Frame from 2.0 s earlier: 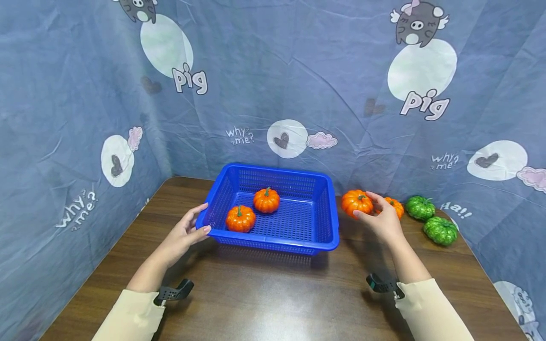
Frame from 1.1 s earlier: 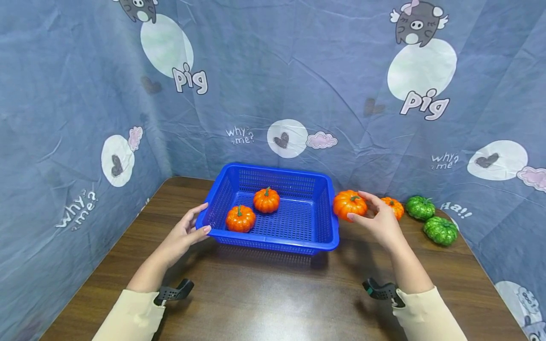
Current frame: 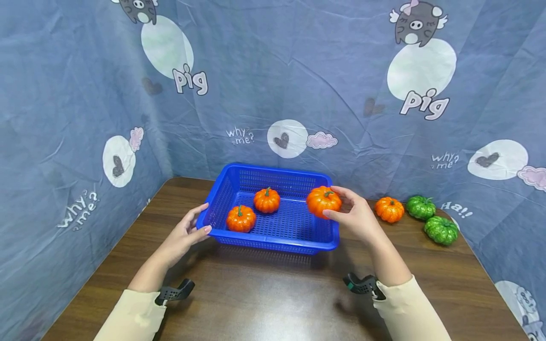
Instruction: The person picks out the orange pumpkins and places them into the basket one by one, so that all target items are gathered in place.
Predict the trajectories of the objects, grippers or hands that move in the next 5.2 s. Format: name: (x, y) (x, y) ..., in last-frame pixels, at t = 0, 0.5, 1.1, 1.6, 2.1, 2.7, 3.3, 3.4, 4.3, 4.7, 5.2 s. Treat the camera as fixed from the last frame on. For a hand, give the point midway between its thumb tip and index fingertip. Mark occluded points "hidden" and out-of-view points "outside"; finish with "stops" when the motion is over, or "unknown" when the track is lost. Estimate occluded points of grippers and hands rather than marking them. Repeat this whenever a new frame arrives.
small orange pumpkin: (323, 202) (312, 200) (294, 207) (287, 217) (286, 220) (284, 223) stops
right hand: (318, 199) (306, 197) (288, 202) (279, 212) (278, 214) (277, 218) (279, 220) (279, 219) (277, 219) (277, 217) (283, 211)

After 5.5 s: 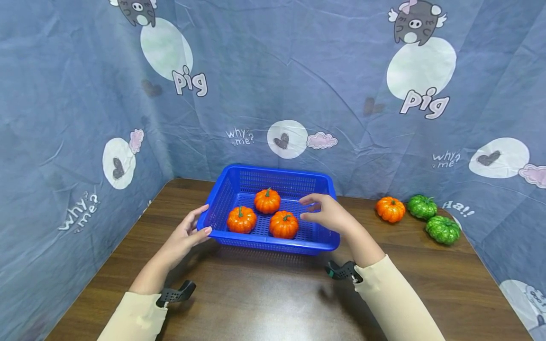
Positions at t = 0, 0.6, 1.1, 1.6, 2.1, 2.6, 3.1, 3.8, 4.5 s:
right hand: (292, 209) (309, 209) (332, 206) (349, 209) (366, 208) (379, 209) (386, 207) stops

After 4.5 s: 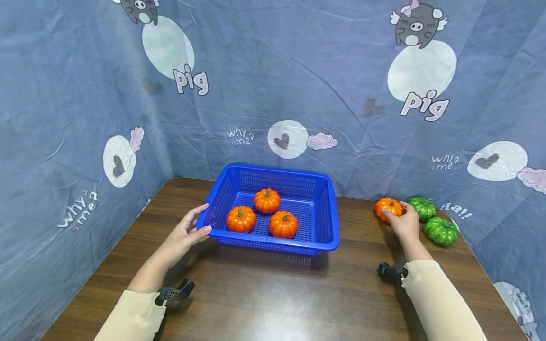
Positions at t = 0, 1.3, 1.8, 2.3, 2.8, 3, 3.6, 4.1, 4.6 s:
small orange pumpkin: (389, 210) (382, 212) (375, 213) (364, 211) (355, 206) (350, 204) (337, 197) (326, 194) (315, 191)
right hand: (384, 206) (377, 207) (370, 209) (360, 205) (351, 201) (346, 198) (331, 191) (319, 188) (308, 184)

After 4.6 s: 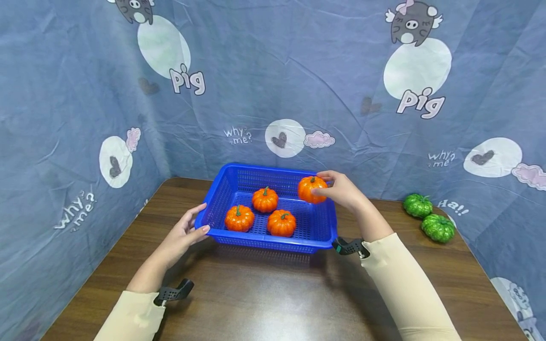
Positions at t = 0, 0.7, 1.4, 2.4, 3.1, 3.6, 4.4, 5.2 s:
small orange pumpkin: (312, 189) (303, 191) (296, 195) (292, 202) stops
right hand: (306, 183) (295, 185) (287, 189) (284, 197) (284, 198) (285, 194) (290, 191) (303, 198)

